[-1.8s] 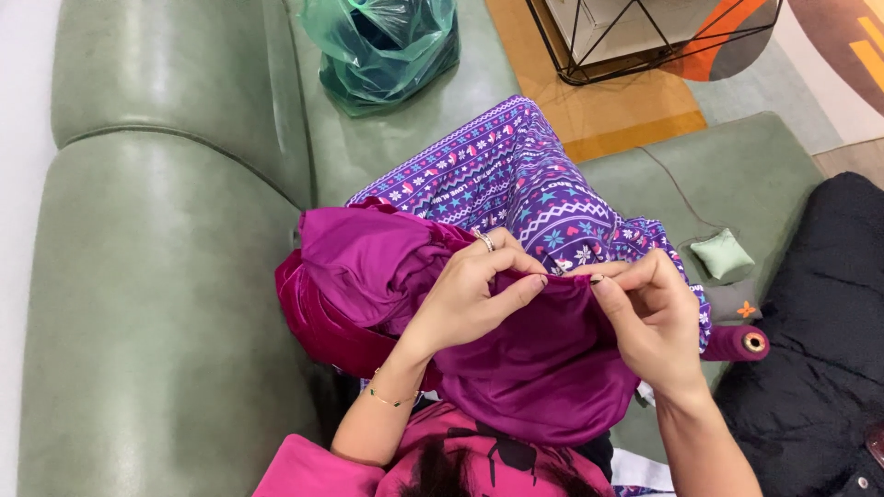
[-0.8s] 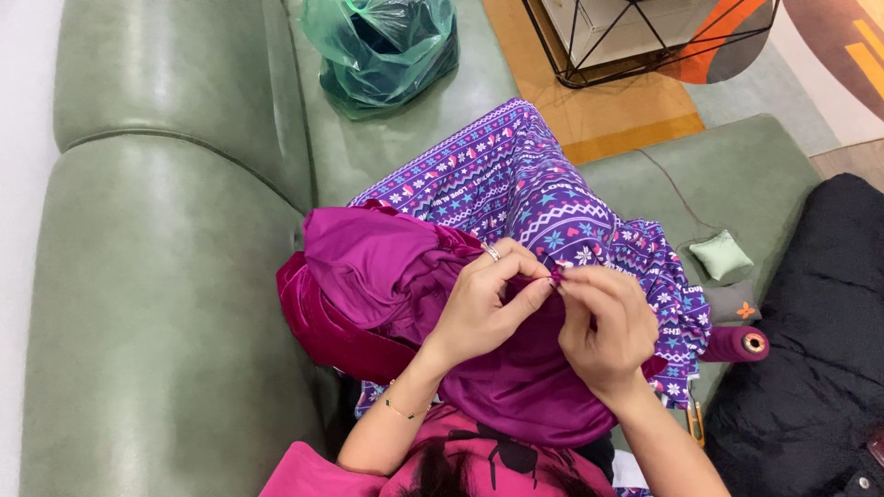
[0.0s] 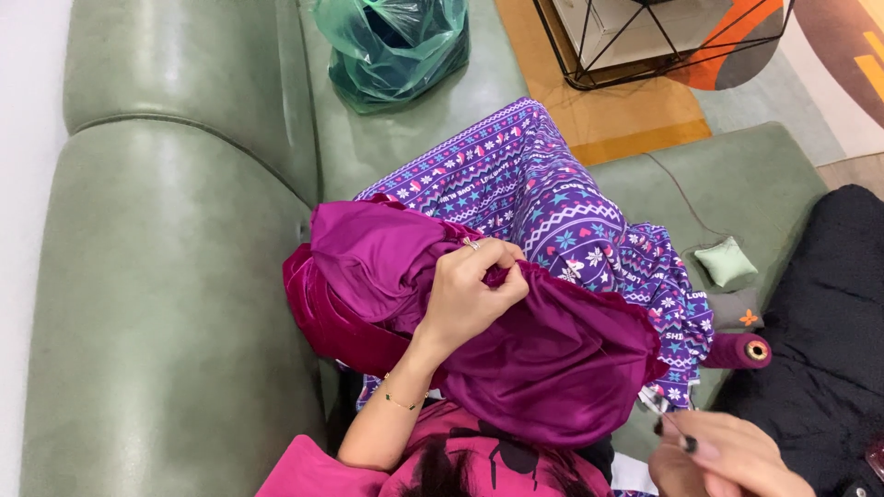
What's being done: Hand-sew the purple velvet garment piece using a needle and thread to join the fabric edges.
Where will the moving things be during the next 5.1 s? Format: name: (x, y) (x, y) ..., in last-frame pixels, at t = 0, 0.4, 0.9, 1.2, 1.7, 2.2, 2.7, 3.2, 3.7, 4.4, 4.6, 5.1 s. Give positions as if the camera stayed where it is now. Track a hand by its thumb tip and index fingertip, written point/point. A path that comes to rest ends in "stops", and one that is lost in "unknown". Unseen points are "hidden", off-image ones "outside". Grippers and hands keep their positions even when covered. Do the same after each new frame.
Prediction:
purple velvet garment: (477, 338) (471, 366) (471, 338) (471, 332) (479, 332) (479, 335) (483, 327) (479, 323) (483, 320) (486, 326) (489, 340) (490, 337)
threaded sewing needle: (668, 421) (641, 354) (608, 276) (565, 267) (554, 264) (572, 273) (586, 251) (591, 247) (587, 241) (590, 239) (588, 249) (581, 275)
left hand: (509, 266)/(507, 274) (531, 322)/(527, 324) (552, 268)/(534, 266) (539, 266)/(530, 267) (531, 273)/(533, 271) (556, 271)/(561, 265) (554, 251)/(559, 238) (544, 243)/(552, 224) (538, 230)/(554, 228) (557, 236)/(543, 237) (570, 267)/(562, 269) (557, 274)/(558, 274)
right hand: (699, 465)/(685, 439) (633, 346)/(628, 341) (621, 267)/(620, 270) (597, 269)/(579, 263) (578, 261)/(567, 265) (580, 268)/(584, 268) (605, 269)/(621, 280) (610, 259)/(624, 266) (612, 256)/(628, 266) (615, 249)/(628, 271) (586, 261)/(600, 279) (608, 273)/(626, 286)

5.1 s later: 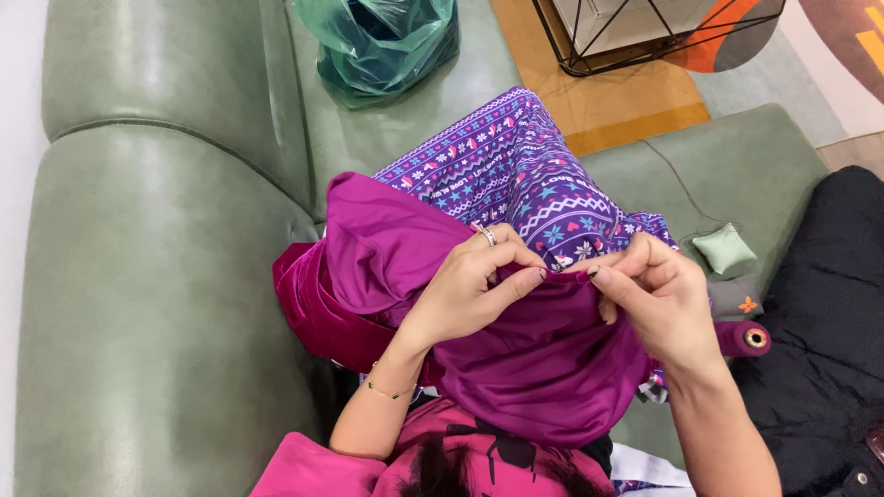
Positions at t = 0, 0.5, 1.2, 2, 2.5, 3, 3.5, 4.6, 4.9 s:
purple velvet garment: (477, 338) (477, 348) (474, 339) (464, 356) (470, 331) (463, 319) (462, 318) (468, 328) (468, 323)
threaded sewing needle: (569, 272) (558, 267) hidden hidden (615, 261) (566, 271) (556, 266) (546, 263) (540, 262)
left hand: (542, 273)/(543, 273) (551, 266)/(554, 270) (507, 260)/(504, 275) (519, 307)/(509, 313) (541, 268)/(521, 265) (506, 260)/(513, 257) (497, 247)/(515, 250) (521, 269)/(517, 264) (520, 262)/(515, 258)
right hand: (596, 269)/(614, 282) (569, 277)/(563, 261) (598, 350)/(586, 356) (584, 327)/(588, 326) (621, 257)/(613, 254) (590, 267)/(580, 270) (579, 271)/(567, 271) (576, 265)/(565, 268) (566, 261)/(558, 266)

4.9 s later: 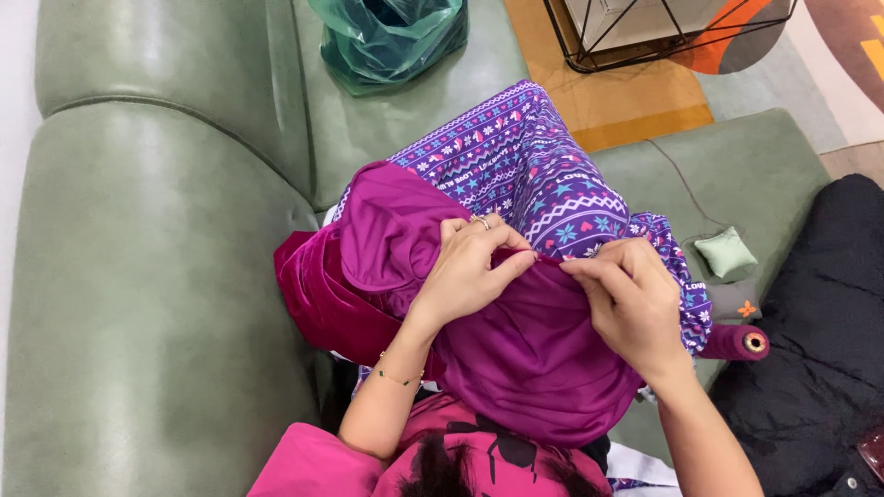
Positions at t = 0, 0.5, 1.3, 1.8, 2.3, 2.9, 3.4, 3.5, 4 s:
threaded sewing needle: (552, 261) (561, 262) (587, 275) hidden hidden hidden hidden hidden hidden
left hand: (531, 260)/(526, 256) (537, 269)/(530, 267) (504, 250)/(524, 237) (500, 249)/(518, 238) (547, 249)/(556, 248) (545, 255)/(560, 238) (535, 242)/(555, 241) stops
right hand: (579, 261)/(571, 266) (591, 265)/(576, 269) (600, 289)/(613, 302) (616, 284)/(651, 295) (621, 287)/(642, 293) (632, 281)/(655, 291) (632, 281)/(655, 298) (632, 282)/(655, 300) (627, 273)/(649, 283)

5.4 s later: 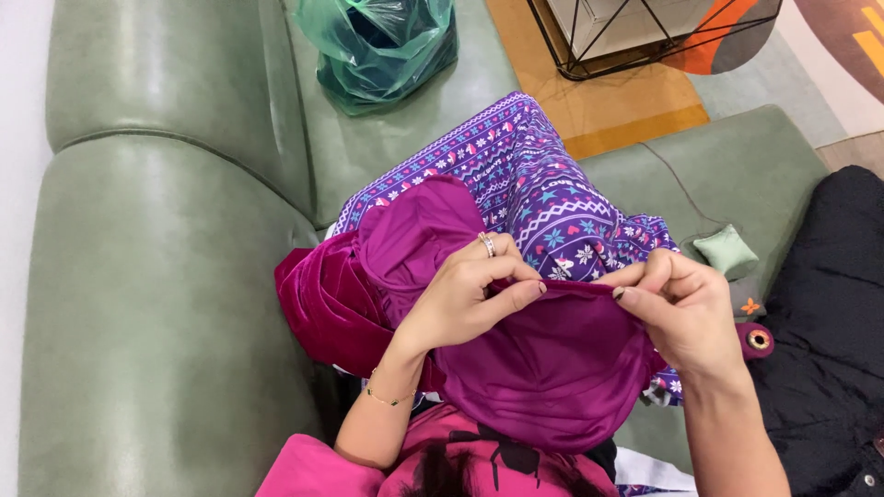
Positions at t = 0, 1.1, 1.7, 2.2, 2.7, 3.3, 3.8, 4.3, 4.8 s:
purple velvet garment: (477, 342) (480, 342) (481, 344) (477, 340) (479, 336) (475, 349) (478, 339) (480, 323) (511, 328)
threaded sewing needle: (587, 284) (567, 289) (554, 288) (554, 291) (545, 280) (543, 279) (575, 374) (601, 282) (774, 237)
left hand: (538, 286)/(538, 291) (537, 292)/(539, 296) (547, 297)/(542, 295) (531, 297)/(536, 295) (535, 290)/(538, 288) (546, 287)/(544, 284) (524, 264)/(536, 251) (440, 255)/(444, 226) (507, 294)/(508, 256)
right hand: (616, 294)/(645, 306) (590, 292)/(612, 306) (563, 291)/(578, 304) (571, 294)/(585, 301) (562, 290)/(554, 282) (553, 276)/(543, 275) (579, 388)/(579, 366) (618, 285)/(616, 283) (797, 251)/(788, 236)

